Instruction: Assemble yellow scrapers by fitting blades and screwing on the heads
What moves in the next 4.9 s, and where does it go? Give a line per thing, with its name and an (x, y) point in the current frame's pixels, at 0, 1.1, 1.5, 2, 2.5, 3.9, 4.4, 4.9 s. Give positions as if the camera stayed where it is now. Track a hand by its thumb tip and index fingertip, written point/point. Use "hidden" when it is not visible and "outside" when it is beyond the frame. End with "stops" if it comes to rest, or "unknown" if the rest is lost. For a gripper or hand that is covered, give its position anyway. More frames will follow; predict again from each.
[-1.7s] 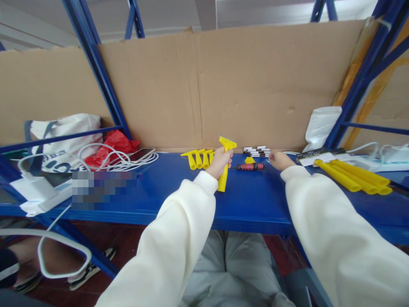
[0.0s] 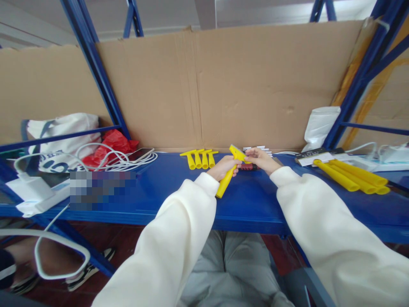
red and black screwdriver: (245, 167) (245, 167) (246, 167) (247, 157) (258, 148) stops
left hand: (241, 164)/(242, 161) (236, 163)/(234, 161) (235, 162)/(232, 160) (232, 160)/(230, 157) (227, 163)/(227, 161) stops
right hand: (242, 158)/(246, 154) (250, 158)/(253, 158) (255, 171)/(258, 169) (251, 153)/(256, 157) (272, 134)/(273, 143) (269, 135)/(270, 143) unknown

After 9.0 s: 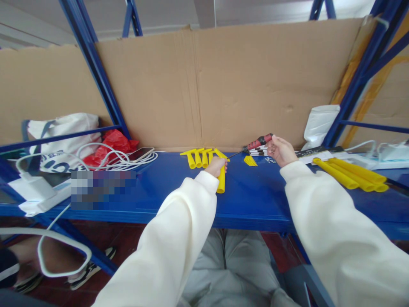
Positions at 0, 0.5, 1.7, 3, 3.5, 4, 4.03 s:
red and black screwdriver: (254, 145) (255, 147) (255, 148) (261, 149) (250, 158) (238, 167) (238, 167)
right hand: (269, 132)/(272, 141) (269, 131)/(272, 141) (269, 131)/(275, 145) (270, 132)/(277, 141) (255, 147)/(263, 152) (248, 164)/(252, 167) (248, 164)/(252, 167)

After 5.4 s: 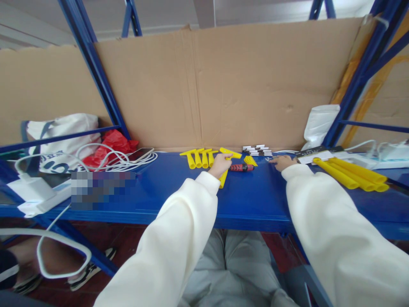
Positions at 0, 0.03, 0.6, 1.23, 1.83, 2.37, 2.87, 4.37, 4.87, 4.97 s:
left hand: (230, 163)/(234, 154) (230, 163)/(235, 154) (232, 165)/(238, 157) (233, 167)/(242, 158) (237, 167)/(247, 160) (237, 166)/(245, 159) (236, 163)/(244, 156) (236, 164)/(235, 148) stops
right hand: (275, 165)/(267, 164) (275, 165)/(267, 163) (272, 162)/(268, 164) (258, 159)/(257, 161) (248, 159)/(248, 161) stops

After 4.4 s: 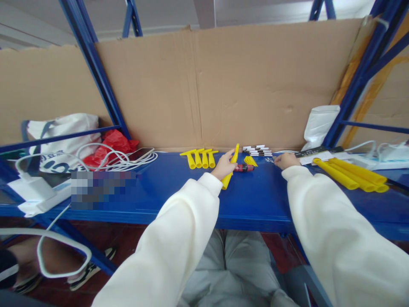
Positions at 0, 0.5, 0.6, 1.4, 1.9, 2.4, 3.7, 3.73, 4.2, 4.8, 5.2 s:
red and black screwdriver: (238, 168) (238, 168) (238, 168) (238, 168) (238, 168) (238, 168) (241, 160) (243, 157) (262, 146) stops
left hand: (236, 164)/(235, 148) (237, 166)/(236, 148) (237, 166)/(236, 148) (241, 165)/(239, 150) (246, 169)/(245, 151) (246, 169)/(247, 151) (230, 155)/(224, 145) (229, 155)/(223, 145) (231, 161)/(224, 151) (234, 164)/(228, 154) (233, 163)/(228, 153)

